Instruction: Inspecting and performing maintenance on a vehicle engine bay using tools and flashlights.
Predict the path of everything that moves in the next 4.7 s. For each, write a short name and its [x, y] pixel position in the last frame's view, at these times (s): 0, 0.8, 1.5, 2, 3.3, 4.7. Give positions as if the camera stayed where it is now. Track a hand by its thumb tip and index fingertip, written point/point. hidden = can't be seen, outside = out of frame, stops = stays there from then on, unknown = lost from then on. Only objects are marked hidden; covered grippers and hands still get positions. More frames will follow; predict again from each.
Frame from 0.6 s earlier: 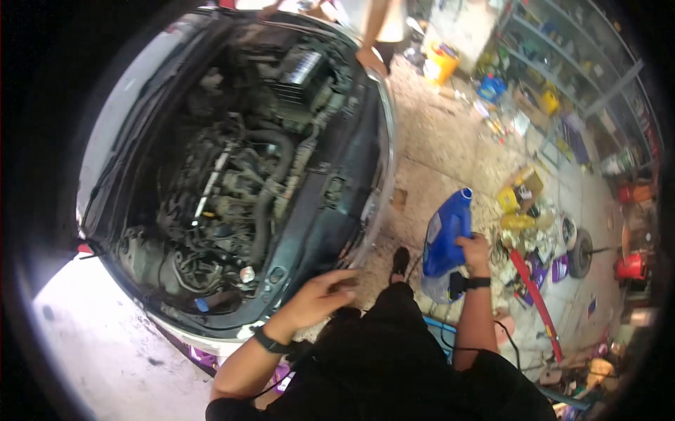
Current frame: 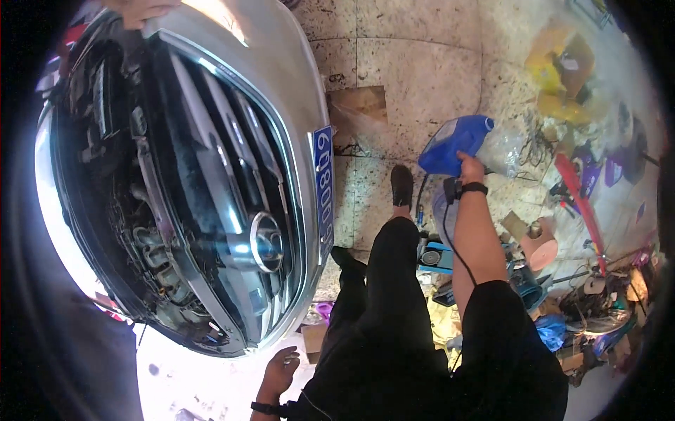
blue plastic jug: [455, 145] [463, 127] [463, 127] hidden hidden hidden
left hand: [298, 361]/[295, 351] [290, 347]/[288, 337] unknown
right hand: [456, 153]/[461, 157] [470, 167]/[477, 158] [491, 163]/[493, 141] [426, 91]/[423, 83] unknown

